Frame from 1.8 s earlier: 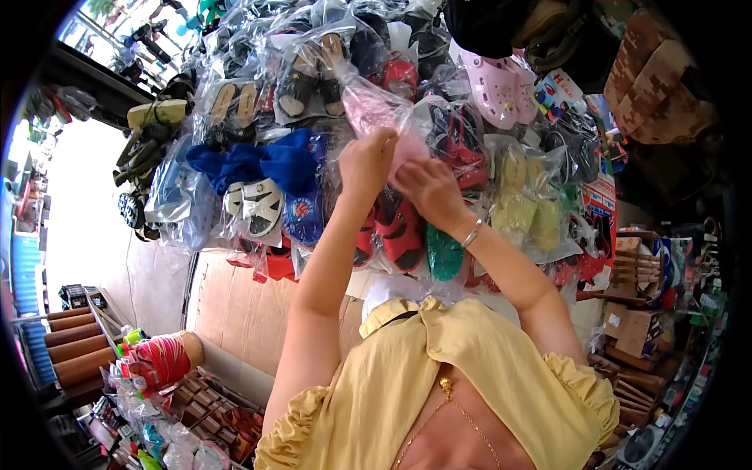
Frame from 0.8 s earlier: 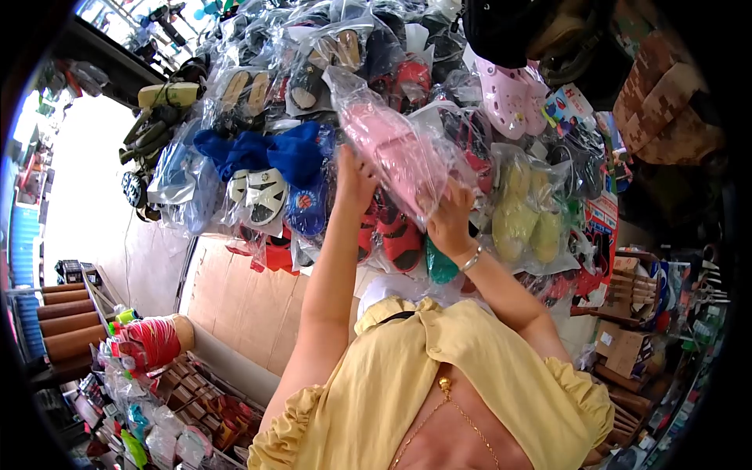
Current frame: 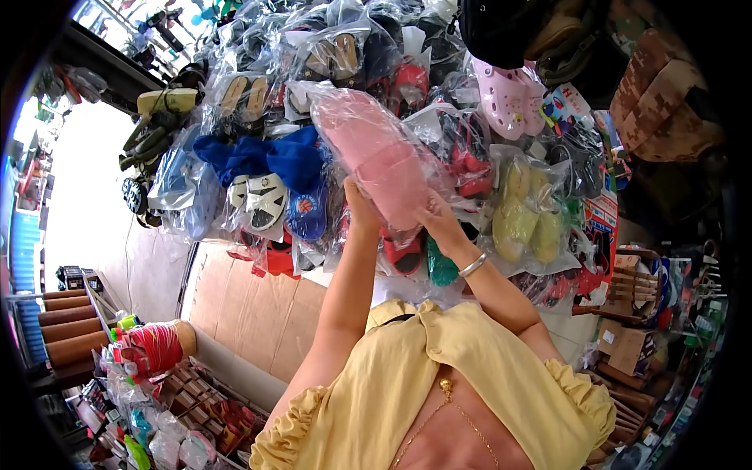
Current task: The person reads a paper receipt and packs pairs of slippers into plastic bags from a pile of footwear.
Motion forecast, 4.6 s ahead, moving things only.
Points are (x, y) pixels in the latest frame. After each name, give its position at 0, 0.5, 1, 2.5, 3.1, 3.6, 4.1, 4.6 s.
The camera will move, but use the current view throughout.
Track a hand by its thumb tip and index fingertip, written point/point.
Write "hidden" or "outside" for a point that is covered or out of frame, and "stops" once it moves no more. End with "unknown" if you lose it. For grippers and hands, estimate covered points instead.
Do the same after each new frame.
pink slippers in clear bag: (374, 156) (405, 164) (401, 175) (408, 175) (420, 179) (416, 166) stops
left hand: (349, 170)/(377, 153) (350, 133)/(340, 129) (330, 147)/(329, 146) (362, 172)/(360, 173) (372, 184)/(359, 174) (433, 247)/(435, 225) (430, 247)/(435, 238) (395, 225)/(373, 198)
right hand: (411, 208)/(408, 188) (425, 210)/(441, 186) (431, 216)/(438, 198) (427, 220)/(438, 196) (437, 220)/(440, 201) (425, 219)/(429, 205) (421, 215)/(433, 196) (426, 201)/(430, 185)

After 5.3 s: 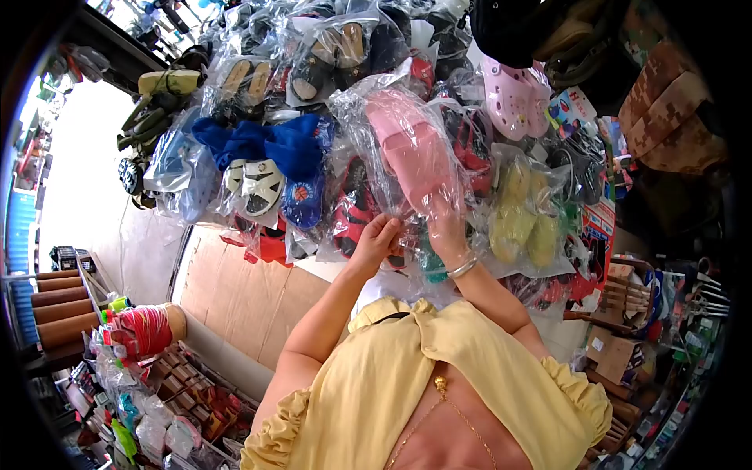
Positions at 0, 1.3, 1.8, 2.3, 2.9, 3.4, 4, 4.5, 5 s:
pink slippers in clear bag: (411, 150) (394, 126) (390, 119) (368, 104) stops
blue cloth: (261, 145) (261, 145) (253, 140) (253, 129) (404, 141) (400, 193) (384, 188) (355, 166) (360, 181)
left hand: (396, 218)/(398, 229) (416, 195)/(411, 181) (303, 143)/(297, 126) (288, 139)/(285, 128) (375, 199)/(394, 160) (358, 155)/(369, 125) (351, 133)/(355, 104) (318, 91)/(294, 78) (307, 100)/(298, 92)
right hand: (429, 207)/(429, 189) (466, 157)/(461, 144) (399, 164)/(391, 150) (284, 154)/(294, 120) (503, 56)/(540, 60) (399, 197)/(385, 184) (382, 151)/(374, 124) (355, 103)/(364, 76) (354, 78)/(354, 61)

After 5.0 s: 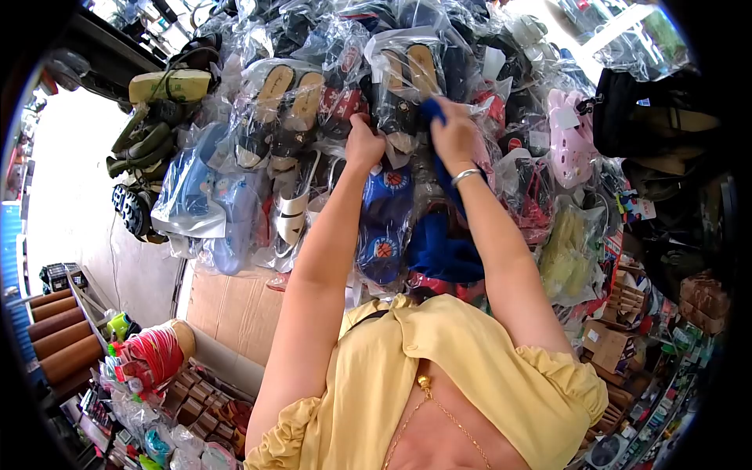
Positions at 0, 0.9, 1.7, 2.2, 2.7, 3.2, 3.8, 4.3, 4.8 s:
blue cloth: (447, 237) (455, 239) (449, 231) (431, 231) (430, 229) (450, 223) (447, 227) (449, 234) (445, 236)
bagged black and tan sandals: (405, 94) (446, 121) (433, 114) stops
bagged red patterned black slippers: (345, 92) (345, 92) (349, 91) (379, 85) (396, 110) (370, 140) (300, 82) (348, 75) (347, 84)
left hand: (378, 133)/(363, 118) (420, 187)/(412, 140) (343, 119)/(310, 106) (386, 132)/(367, 113) (384, 155)/(371, 128) (326, 191)/(319, 167) (265, 126)/(278, 119) (312, 102)/(317, 99) (351, 213)/(346, 190)
right hand: (440, 117)/(443, 96) (493, 121)/(502, 110) (428, 153)/(418, 126) (414, 125)/(408, 97) (415, 120)/(409, 94) (442, 90)/(440, 65) (437, 127)/(438, 103) (430, 148)/(421, 128) (406, 156)/(397, 140)

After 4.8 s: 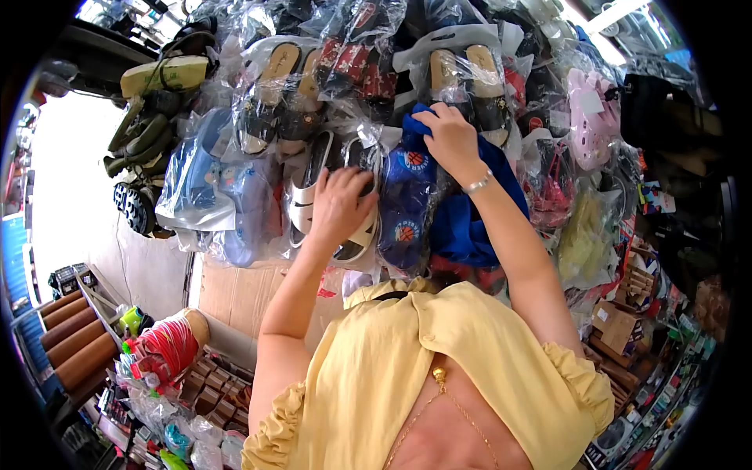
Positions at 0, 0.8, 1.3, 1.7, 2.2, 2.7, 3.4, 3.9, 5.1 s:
blue cloth: (470, 221) (468, 194) (442, 188) (413, 196) (409, 197) (407, 160) (439, 167) (423, 172) (345, 180)
bagged black and tan sandals: (284, 96) (273, 98) (271, 123) (291, 141) (289, 109) (283, 106) (285, 95) stops
left hand: (371, 198)/(365, 173) (268, 131)/(249, 123) (312, 176)/(273, 152) (325, 195)/(280, 168) (280, 143)/(267, 131) (269, 154)/(262, 148) (259, 119)/(225, 116) (291, 223)/(265, 207) (174, 214)/(162, 202)
right hand: (427, 136)/(418, 119) (373, 151)/(357, 134) (334, 129)/(303, 110) (351, 107)/(323, 89) (345, 115)/(326, 84) (293, 166)/(261, 149) (340, 164)/(319, 135) (328, 216)/(300, 202) (205, 223)/(188, 194)

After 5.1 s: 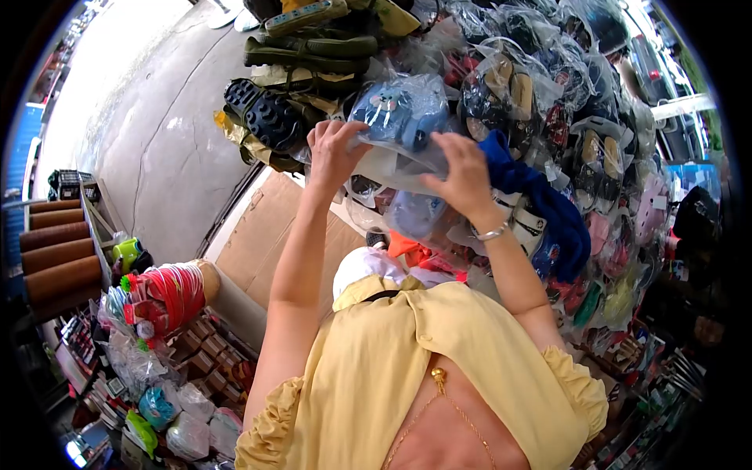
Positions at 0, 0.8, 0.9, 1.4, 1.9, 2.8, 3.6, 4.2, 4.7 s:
blue cloth: (543, 200) (543, 200) (543, 200) (543, 200) (543, 200) (543, 200) (543, 200) (543, 200) (524, 147)
bagged blue bear slippers: (399, 117) (400, 135) (399, 133) (399, 130) (400, 127) (399, 128) (419, 55) (416, 70) (411, 70)
left hand: (363, 148)/(363, 127) (349, 191)/(347, 178) (338, 185)/(339, 174) (336, 181)/(331, 174) (332, 176)/(326, 166) (325, 168)/(317, 160) (378, 75)/(372, 41) (393, 103)/(403, 74) (390, 181)/(366, 137)
right hand: (427, 177)/(433, 139) (464, 185)/(464, 175) (461, 188)/(463, 179) (474, 181)/(478, 173) (337, 186)/(344, 182) (472, 182)/(477, 181) (464, 103)/(472, 74) (459, 111)/(462, 85) (465, 120)/(470, 90)

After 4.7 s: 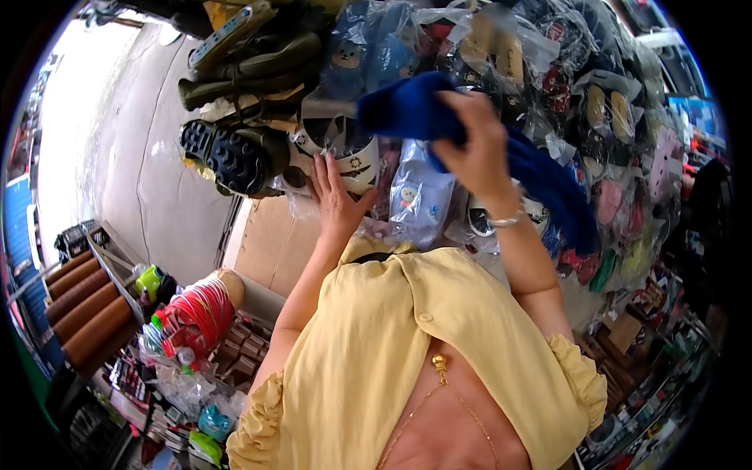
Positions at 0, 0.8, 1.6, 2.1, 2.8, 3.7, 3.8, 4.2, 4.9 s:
blue cloth: (517, 156) (508, 171) (547, 190) (557, 222) (574, 223) (566, 246) (567, 246) (588, 247) (583, 151)
bagged white and black slippers: (505, 220) (505, 220) (505, 220) (505, 220) (505, 220) (514, 151) (512, 154) (513, 198) (507, 193)
left hand: (372, 191)/(334, 154) (356, 194)/(321, 164) (403, 160)/(415, 133) (474, 174)/(494, 164) (492, 241)/(529, 203) (509, 132)/(510, 125) (510, 136)/(512, 127) (490, 225)/(515, 219) (493, 93)/(496, 59)
right hand: (438, 133)/(438, 98) (416, 108)/(395, 95) (581, 208)/(575, 180) (505, 232)/(498, 219) (586, 240)/(594, 222) (490, 265)/(489, 249) (490, 256)/(491, 239) (609, 255)/(621, 234) (594, 102)/(596, 83)

